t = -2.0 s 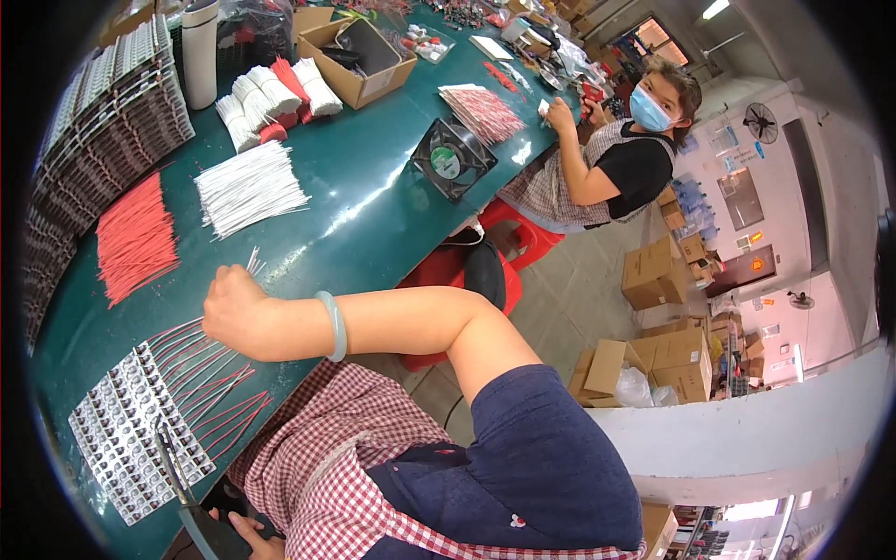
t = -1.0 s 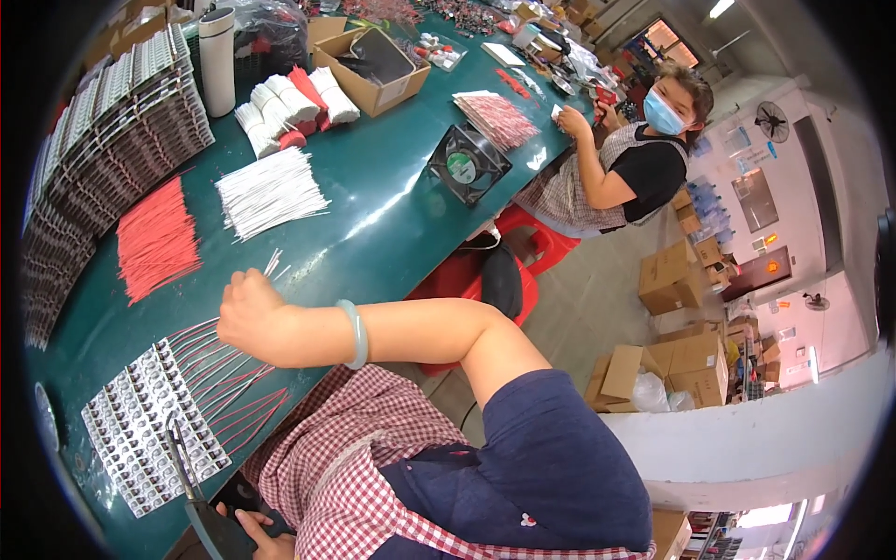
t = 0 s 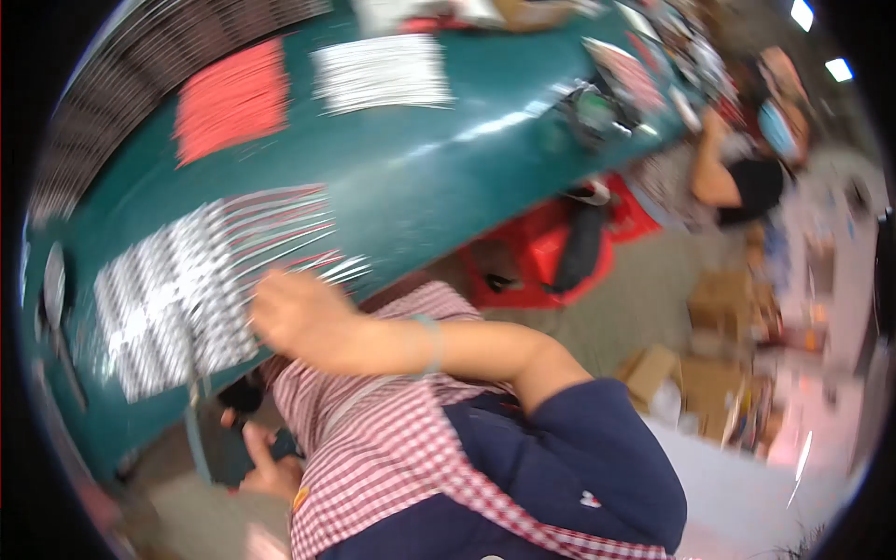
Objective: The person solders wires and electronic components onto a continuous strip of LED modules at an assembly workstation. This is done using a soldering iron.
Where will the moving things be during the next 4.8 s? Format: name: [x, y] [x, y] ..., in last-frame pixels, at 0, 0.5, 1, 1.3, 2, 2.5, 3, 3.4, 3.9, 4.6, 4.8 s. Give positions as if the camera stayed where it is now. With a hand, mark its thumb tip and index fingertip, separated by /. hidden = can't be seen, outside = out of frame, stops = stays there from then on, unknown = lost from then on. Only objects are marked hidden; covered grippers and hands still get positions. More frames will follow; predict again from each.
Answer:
dark green soldering gun: [197, 427] [280, 424] [289, 418] [290, 417] [296, 434] [294, 431] [298, 440] [299, 443] [302, 437] [304, 447] [306, 449]
small bunch of white wires: [330, 274] [303, 281] [301, 285] [300, 286] [299, 289] [304, 299] [306, 298] [305, 301] [308, 308] stops
left hand: [269, 444]/[244, 418] [312, 427]/[295, 423] [313, 424]/[296, 421] [308, 422]/[296, 423] [318, 435]/[299, 432] [314, 435]/[298, 433] [316, 438]/[300, 438] [318, 442]/[298, 439] [320, 441]/[304, 439] [328, 448]/[308, 444] [330, 450]/[311, 445]
right hand: [270, 331]/[271, 321] [293, 302]/[268, 297] [291, 311]/[270, 303] unknown

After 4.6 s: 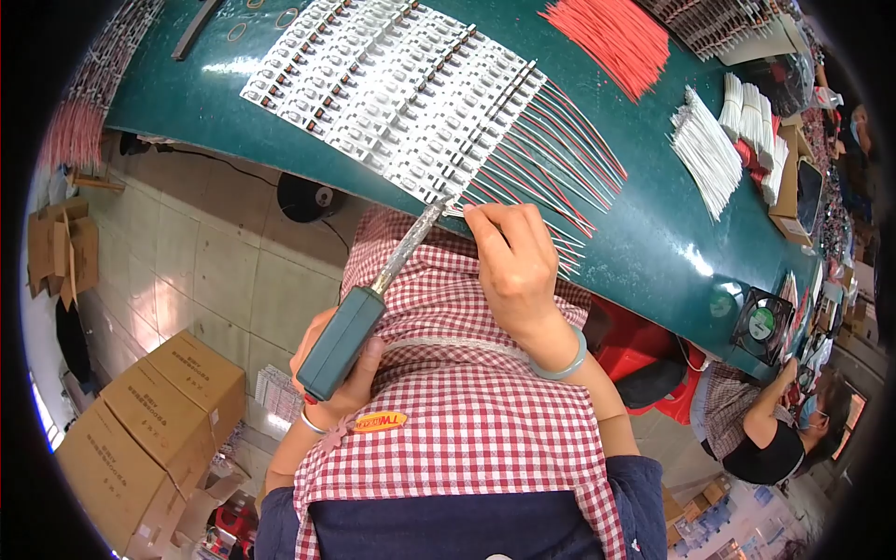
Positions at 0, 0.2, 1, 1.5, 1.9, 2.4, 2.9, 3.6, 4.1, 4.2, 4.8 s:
dark green soldering gun: [353, 318] [348, 319] [360, 319] [344, 328] [319, 288] [273, 206] [276, 192] [284, 172] [279, 173] [282, 169] [279, 178]
small bunch of white wires: [517, 230] [518, 233] [508, 240] [506, 239] [511, 239] [704, 184] hidden hidden hidden hidden hidden
small bunch of red wires: hidden hidden hidden hidden hidden hidden hidden hidden [607, 33] [608, 32] [637, 18]
left hand: [373, 341]/[359, 319] [370, 343]/[357, 321] [375, 339]/[362, 324] [367, 344]/[355, 328] [356, 317]/[331, 287] [309, 240]/[287, 206] [321, 225]/[291, 189] [323, 200]/[302, 175] [324, 203]/[294, 170] [324, 197]/[301, 176] [322, 207]/[292, 174]
right hand: [483, 229]/[473, 209] [481, 229]/[475, 211] [470, 245]/[464, 218] [469, 241]/[464, 216] [475, 233]/[473, 216] [684, 161]/[687, 149] [453, 203]/[453, 168] [586, 55]/[600, 31] [586, 40]/[589, 31] stops

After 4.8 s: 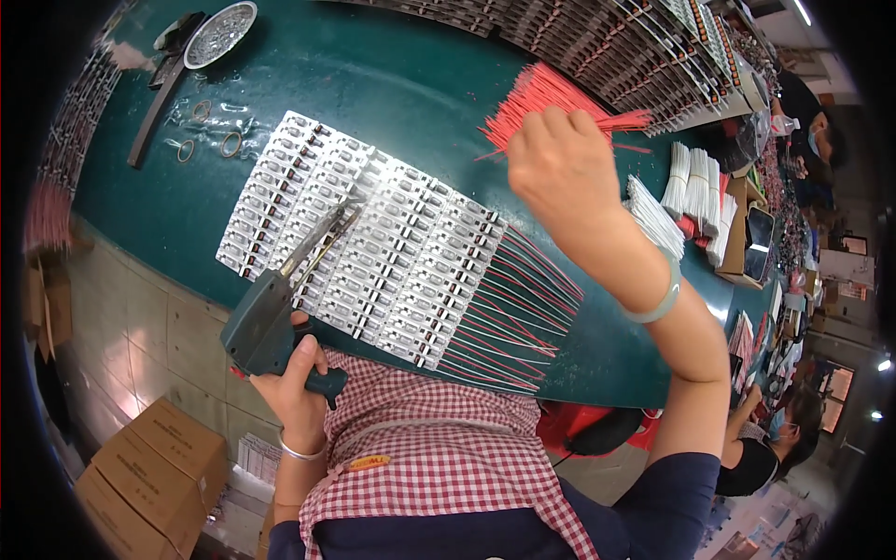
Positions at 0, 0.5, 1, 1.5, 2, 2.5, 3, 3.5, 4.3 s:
dark green soldering gun: [266, 311] [271, 314] [275, 314] [271, 318] [310, 304] [362, 283] [377, 274] [375, 277] [301, 272]
small bunch of red wires: [581, 129] [531, 153] [535, 156] [542, 163] [516, 210] [511, 220] stops
left hand: [307, 338]/[276, 303] [307, 341]/[289, 316] [318, 341]/[289, 310] [312, 348]/[279, 308] [351, 346]/[314, 302] [378, 323]/[364, 302] [387, 318]/[376, 297] [385, 316]/[374, 304] [353, 323]/[307, 270]
right hand: [530, 160]/[530, 151] [515, 199]/[516, 191] [507, 195]/[508, 191] [505, 191]/[506, 190] [488, 211]/[471, 185] [477, 225]/[467, 197] stops

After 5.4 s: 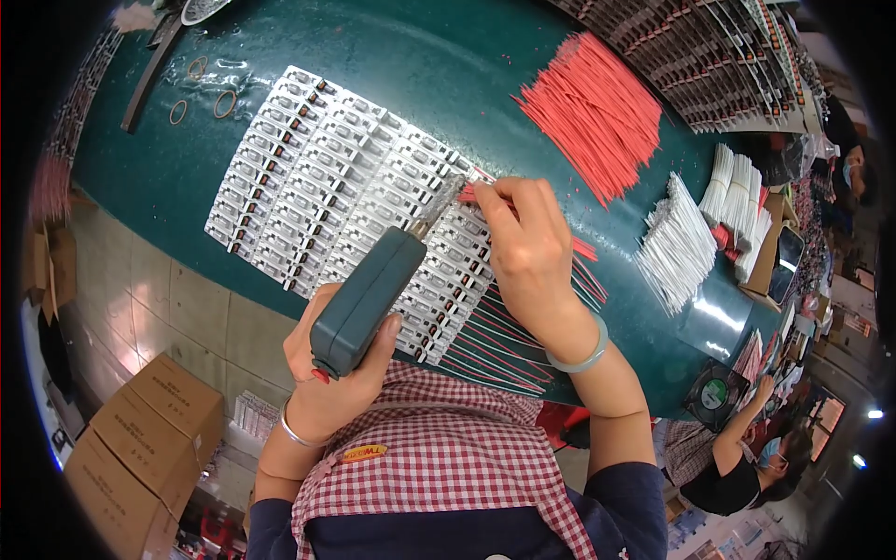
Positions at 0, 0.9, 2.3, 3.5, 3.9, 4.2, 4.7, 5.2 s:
dark green soldering gun: [381, 277] [354, 289] [360, 293] [343, 298] [354, 299] [366, 298] [345, 306] [346, 308]
small bunch of red wires: [529, 221] [530, 225] [523, 225] [519, 240] [515, 241] stops
left hand: [387, 322]/[378, 300] [377, 334]/[363, 311] [371, 335]/[364, 317] [364, 339]/[348, 315] [368, 341]/[356, 322] [371, 338]/[362, 320] [363, 343]/[353, 325] [362, 349]/[352, 330]
right hand: [492, 218]/[487, 187] [495, 225]/[480, 195] [485, 225]/[471, 195] [479, 241]/[475, 209] [477, 235]/[466, 210] [477, 238]/[467, 209] [475, 237]/[469, 210] [474, 248]/[469, 219]

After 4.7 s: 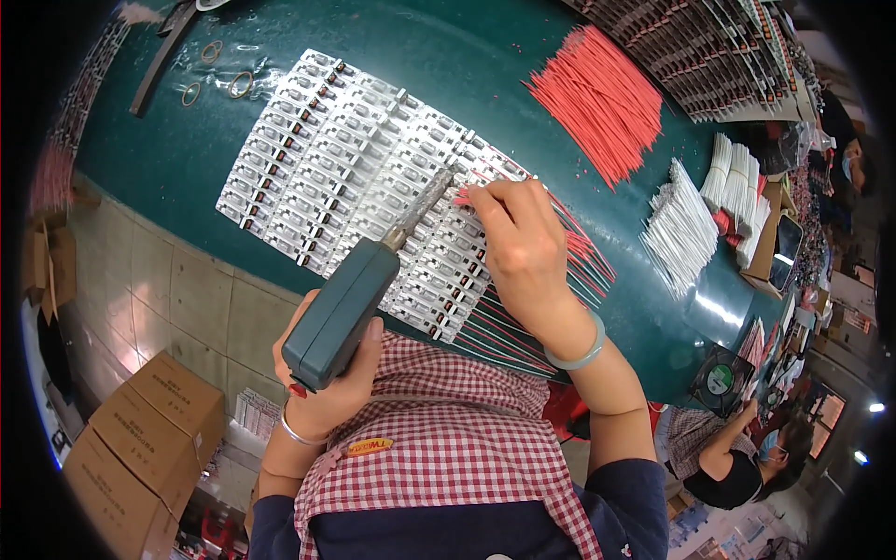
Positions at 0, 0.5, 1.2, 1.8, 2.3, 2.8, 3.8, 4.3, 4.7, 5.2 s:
dark green soldering gun: [354, 287] [355, 290] [370, 294] [345, 304] [361, 307] [347, 321] [360, 318] [347, 324] [347, 325] [354, 327]
small bunch of red wires: [525, 221] [524, 226] [520, 227] [517, 242] [512, 242] [512, 242] [506, 258] [506, 257] [505, 273] [502, 274]
left hand: [372, 325]/[362, 306] [370, 333]/[361, 312] [374, 334]/[368, 315] [365, 341]/[356, 322] [370, 346]/[362, 325] [368, 354]/[359, 334] [371, 357]/[360, 335] [366, 359]/[356, 340] stops
right hand: [485, 219]/[480, 191] [485, 230]/[479, 199] [481, 231]/[473, 201] [476, 242]/[471, 212] [474, 241]/[469, 212] [473, 240]/[469, 212] [473, 246]/[459, 224] [474, 246]/[461, 221] [473, 256]/[457, 230] [469, 256]/[455, 232]

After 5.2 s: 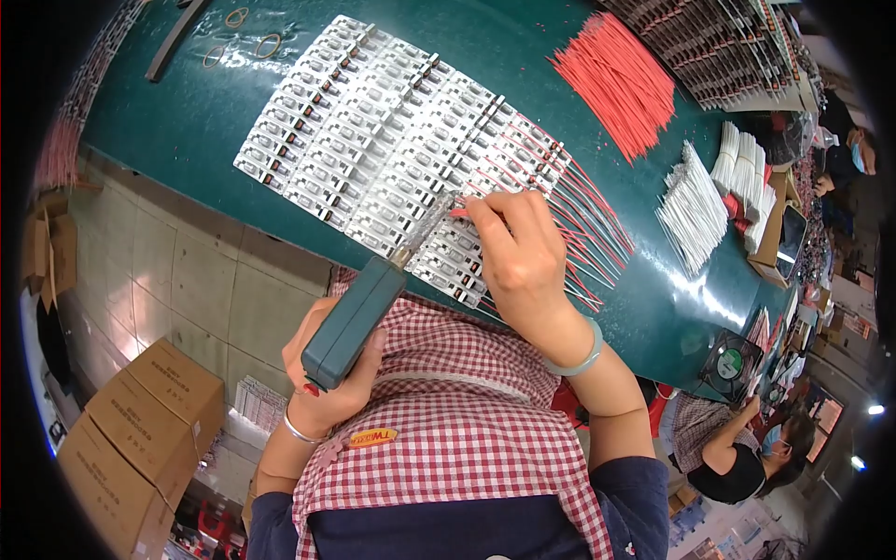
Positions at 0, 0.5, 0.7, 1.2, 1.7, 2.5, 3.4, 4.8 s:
dark green soldering gun: [365, 298] [365, 298] [353, 302] [352, 307] [361, 305] [342, 311] [359, 303] [343, 303]
left hand: [374, 339]/[366, 315] [371, 336]/[363, 317] [369, 340]/[358, 318] [368, 345]/[356, 321] [370, 343]/[360, 322] [361, 347]/[350, 326] [372, 341]/[360, 316] [368, 339]/[353, 319]

